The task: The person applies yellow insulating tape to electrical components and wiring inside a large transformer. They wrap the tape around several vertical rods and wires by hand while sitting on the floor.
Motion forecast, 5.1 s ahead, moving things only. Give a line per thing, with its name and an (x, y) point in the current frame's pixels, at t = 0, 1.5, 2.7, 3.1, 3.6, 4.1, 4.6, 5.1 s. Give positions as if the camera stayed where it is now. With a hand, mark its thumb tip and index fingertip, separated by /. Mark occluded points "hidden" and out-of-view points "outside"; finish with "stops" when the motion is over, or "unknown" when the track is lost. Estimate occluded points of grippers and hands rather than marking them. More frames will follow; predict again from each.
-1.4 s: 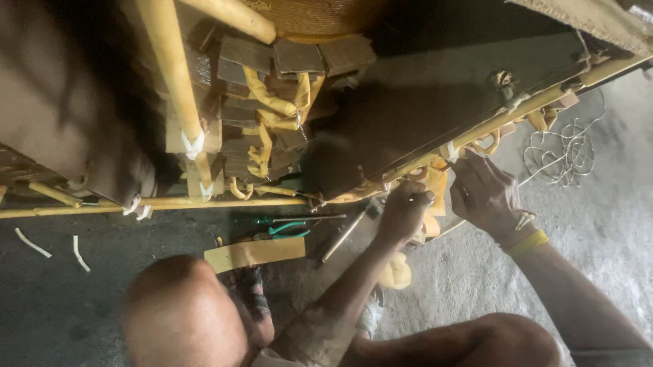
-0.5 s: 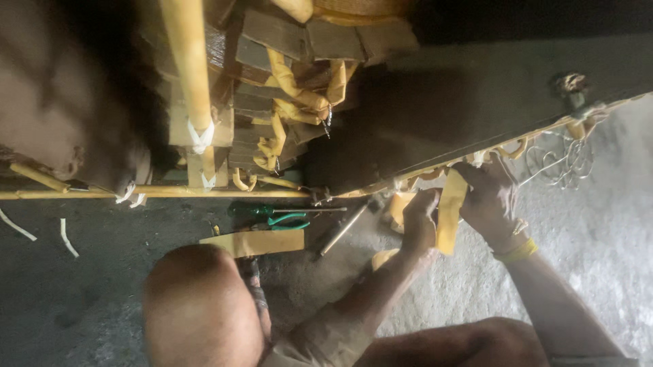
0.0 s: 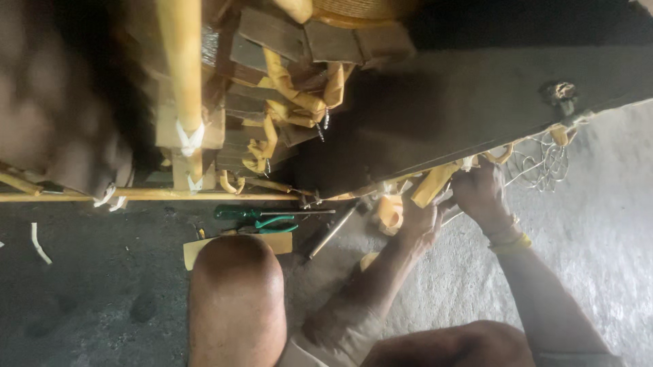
yellow insulating tape strip: (434, 185) (441, 177) (437, 174) (439, 183) (436, 189) (447, 208) (448, 202) (472, 195)
left hand: (437, 169)/(443, 162) (432, 187)/(433, 179) (439, 185)/(435, 194) (433, 190)/(434, 194) (430, 196)/(425, 202) (437, 195)/(431, 205) (427, 198)/(429, 201) (440, 183)/(440, 184)
right hand: (461, 173)/(458, 160) (454, 209)/(451, 202) (460, 201)/(469, 171) (454, 184)/(447, 180) (465, 201)/(463, 195) (479, 223)/(493, 207) (462, 211)/(460, 194) (484, 183)/(488, 161)

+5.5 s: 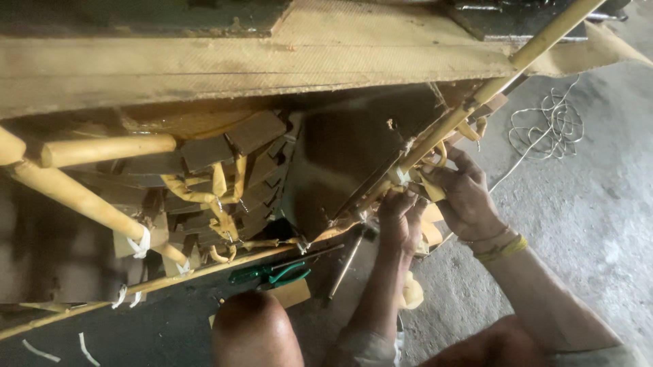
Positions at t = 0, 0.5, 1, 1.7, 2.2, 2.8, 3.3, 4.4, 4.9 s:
yellow insulating tape strip: (431, 188) (418, 193) (396, 188) (399, 192) hidden hidden hidden (421, 210) (428, 197)
left hand: (413, 198)/(407, 189) (405, 193)/(400, 196) (405, 194)/(400, 190) (403, 192)/(411, 194) (406, 201)/(414, 192) (409, 203)/(403, 204) (428, 194)/(433, 185) (407, 211)/(409, 210) (409, 208)/(408, 213)
right hand: (431, 167)/(432, 146) (430, 231)/(436, 227) (426, 224)/(422, 210) (436, 221)/(427, 209) (418, 225)/(425, 214) (431, 217)/(433, 200) (425, 212)/(415, 187) (423, 206)/(406, 205) (469, 174)/(457, 178)

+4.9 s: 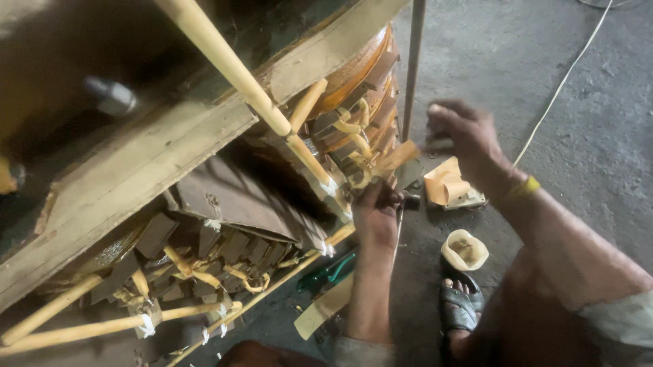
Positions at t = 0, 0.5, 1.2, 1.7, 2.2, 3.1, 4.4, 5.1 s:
yellow insulating tape strip: (395, 159) (393, 155) (383, 164) (374, 158) hidden hidden hidden (378, 162)
left hand: (376, 180)/(380, 185) (368, 179)/(376, 177) (362, 176)/(368, 174) (370, 177)/(370, 167) (362, 178)/(367, 174) (367, 172)/(358, 171) (362, 182)/(348, 171) (370, 169)/(360, 170)
right hand: (426, 116)/(424, 120) (387, 165)/(391, 182) (390, 174)/(384, 166) (375, 165)/(372, 171) (354, 181)/(359, 187) (381, 212)/(384, 200) (394, 191)/(399, 179) (386, 169)/(380, 163)

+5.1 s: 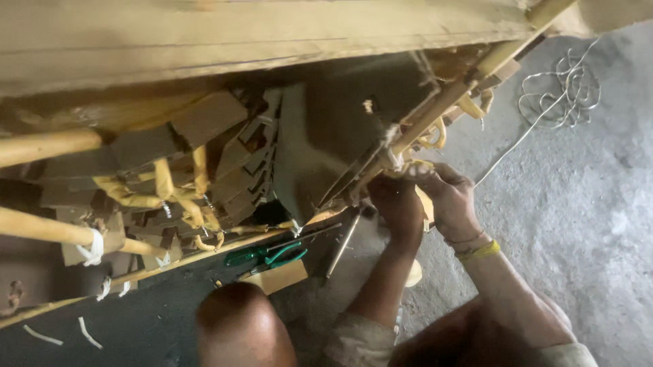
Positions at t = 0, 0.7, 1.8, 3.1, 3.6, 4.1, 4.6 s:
yellow insulating tape strip: (417, 166) (424, 162) (424, 167) (428, 162) (436, 164) (427, 168) (422, 171)
left hand: (410, 169)/(390, 168) (416, 170)/(408, 162) (419, 175)/(409, 163) (416, 161)/(424, 157) (416, 165)/(411, 182) (416, 170)/(412, 176) (417, 174)/(413, 169)
right hand: (425, 175)/(419, 168) (460, 158)/(455, 159) (394, 285)/(395, 292) (433, 195)/(437, 160) (414, 192)/(422, 158) (453, 180)/(437, 158) (441, 169)/(424, 160)

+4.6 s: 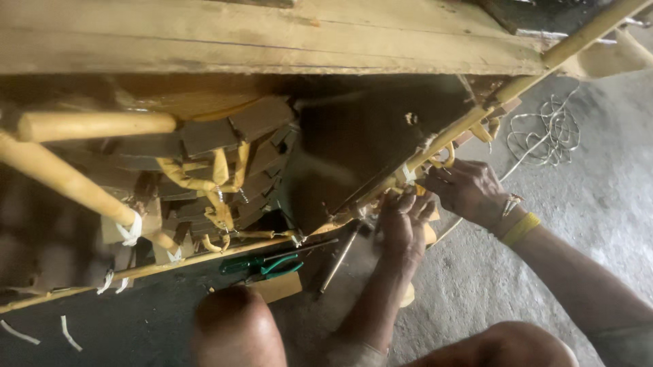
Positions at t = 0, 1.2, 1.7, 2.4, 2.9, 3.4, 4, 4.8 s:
yellow insulating tape strip: (417, 189) (398, 188) (399, 177) (405, 185) (406, 179) (408, 174) (401, 178) (374, 189)
left hand: (413, 191)/(408, 187) (409, 202)/(388, 186) (413, 212)/(398, 186) (417, 188)/(412, 180) (387, 186)/(399, 195) (414, 194)/(415, 181) (407, 197)/(401, 191) (389, 191)/(378, 185)
right hand: (435, 188)/(420, 179) (417, 208)/(414, 196) (402, 218)/(423, 198) (438, 221)/(440, 194) (430, 212)/(430, 190) (406, 197)/(409, 193) (423, 189)/(422, 194) (346, 291)/(345, 282)

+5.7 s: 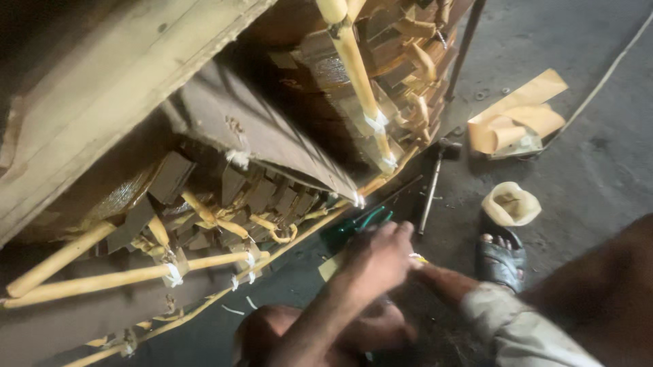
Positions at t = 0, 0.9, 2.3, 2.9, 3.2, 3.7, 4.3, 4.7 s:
long yellow insulating tape strip: (332, 268) (503, 254) (528, 283) (551, 295) (610, 292) outside (500, 313) (570, 252)
left hand: (415, 266)/(403, 227) (412, 286)/(408, 273) (453, 288)/(442, 289) (489, 297)/(470, 267) (586, 315)/(547, 270) (586, 327)/(561, 288) (493, 323)/(502, 303) (421, 265)/(402, 264)
right hand: (374, 264)/(373, 254) (648, 262)/(634, 242) (649, 295)/outside outside outside outside (535, 332)/(533, 278) outside

